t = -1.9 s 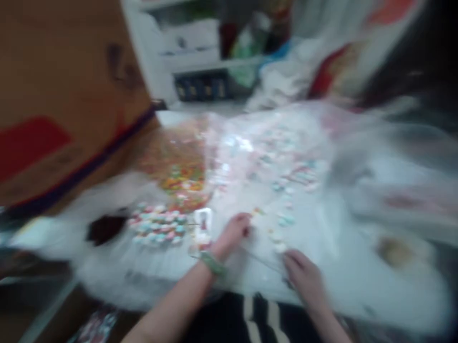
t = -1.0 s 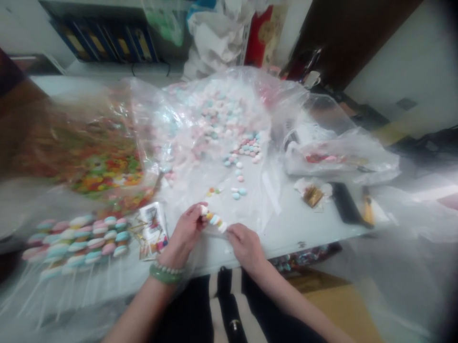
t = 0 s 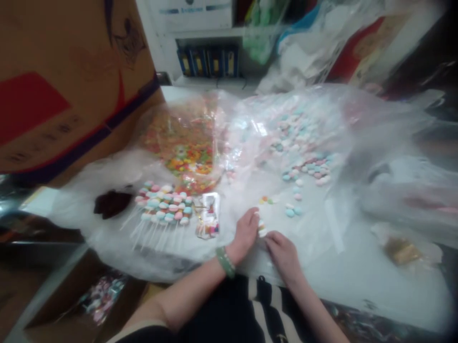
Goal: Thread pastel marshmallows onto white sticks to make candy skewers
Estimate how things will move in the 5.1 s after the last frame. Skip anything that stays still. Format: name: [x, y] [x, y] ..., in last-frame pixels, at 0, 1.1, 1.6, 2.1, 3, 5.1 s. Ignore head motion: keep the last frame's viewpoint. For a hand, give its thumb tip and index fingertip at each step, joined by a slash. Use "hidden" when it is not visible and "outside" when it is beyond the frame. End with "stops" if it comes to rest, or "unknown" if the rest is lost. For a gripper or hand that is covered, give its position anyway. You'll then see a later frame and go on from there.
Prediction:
pastel marshmallow skewer: [260, 228] [146, 214] hidden hidden hidden hidden
thin white stick: hidden hidden [134, 235] [227, 229] hidden [402, 141]
right hand: [266, 239]/[266, 247] [152, 220]/[150, 219] [133, 249]/[129, 244] [230, 232]/[224, 229] [314, 230]/[306, 220] [397, 160]/[405, 157]

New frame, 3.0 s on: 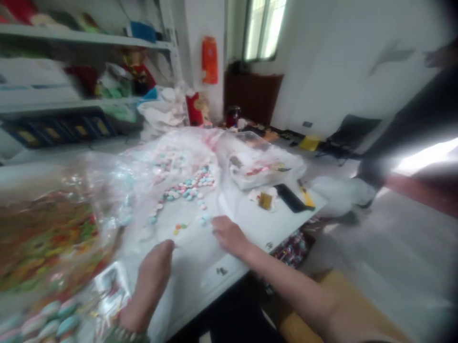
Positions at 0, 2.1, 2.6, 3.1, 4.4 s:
right hand: [219, 231]/[212, 228] [243, 160]/[245, 157] [243, 158]/[245, 158] [239, 159]/[235, 158] [211, 221]/[208, 217]

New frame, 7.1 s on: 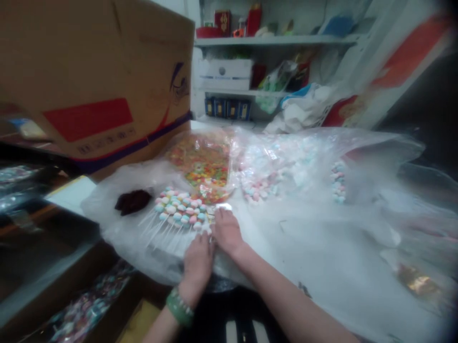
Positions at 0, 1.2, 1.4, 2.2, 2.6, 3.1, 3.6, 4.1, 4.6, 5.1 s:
bunch of gold twist ties: hidden [209, 236] [212, 231] [213, 208] [207, 237] [205, 238] [248, 231] [259, 232] [263, 232] [266, 233]
left hand: [209, 243]/[207, 234] [211, 239]/[208, 238] [207, 239]/[207, 240] [202, 241]/[205, 239] [212, 256]/[215, 250] [204, 257]/[208, 262] [203, 243]/[202, 242] [204, 238]/[204, 240] [199, 234]/[199, 238] [201, 249]/[197, 257]
right hand: [214, 225]/[214, 212] [210, 221]/[207, 219] [214, 219]/[211, 218] [214, 205]/[210, 206] [210, 235]/[207, 236] [205, 230]/[203, 232] [252, 230]/[248, 232] [268, 236]/[260, 226] [251, 226]/[245, 227] [206, 230]/[204, 229]

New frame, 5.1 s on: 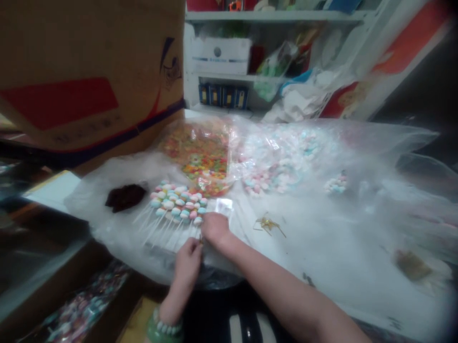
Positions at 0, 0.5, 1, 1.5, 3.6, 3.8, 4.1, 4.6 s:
left hand: [202, 245]/[198, 253] [207, 240]/[204, 246] [219, 220]/[221, 216] [207, 223]/[208, 227] [246, 238]/[250, 236] [243, 246]/[247, 242] [239, 247]/[241, 239] [232, 246]/[233, 237]
right hand: [207, 225]/[204, 223] [247, 218]/[245, 221] [260, 223]/[255, 227] [213, 206]/[210, 206] [275, 216]/[274, 213] unknown

